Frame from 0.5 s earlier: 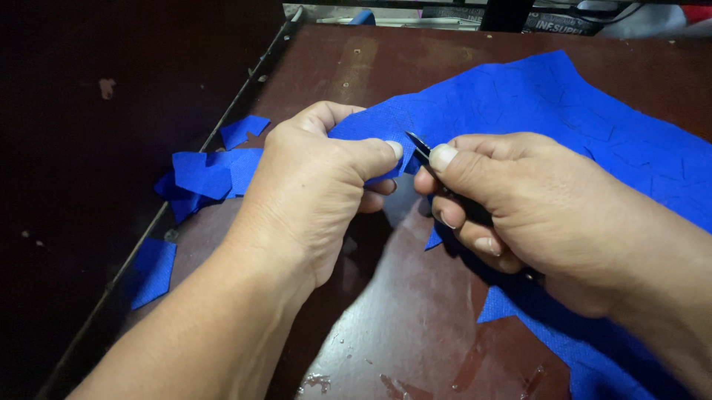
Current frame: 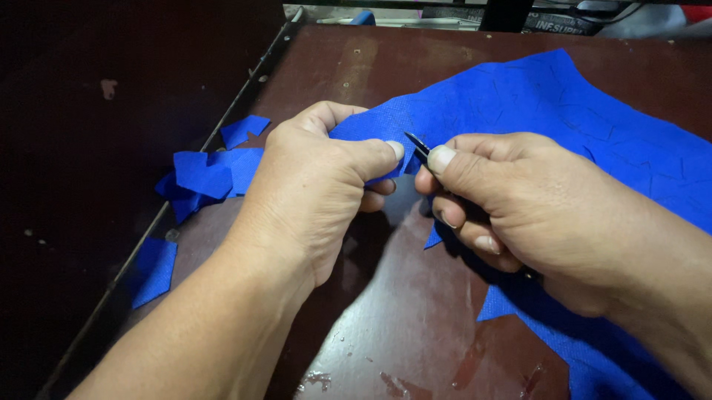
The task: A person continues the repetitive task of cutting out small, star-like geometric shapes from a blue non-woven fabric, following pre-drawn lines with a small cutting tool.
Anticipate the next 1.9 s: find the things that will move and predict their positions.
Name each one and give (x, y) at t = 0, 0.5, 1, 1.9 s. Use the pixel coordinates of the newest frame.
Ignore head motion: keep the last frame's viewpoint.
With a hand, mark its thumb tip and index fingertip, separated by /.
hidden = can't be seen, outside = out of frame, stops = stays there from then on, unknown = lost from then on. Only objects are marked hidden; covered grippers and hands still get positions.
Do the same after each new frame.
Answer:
right hand: (431, 151)/(418, 190) (429, 148)/(419, 186) (429, 148)/(419, 185) (423, 143)/(436, 186)

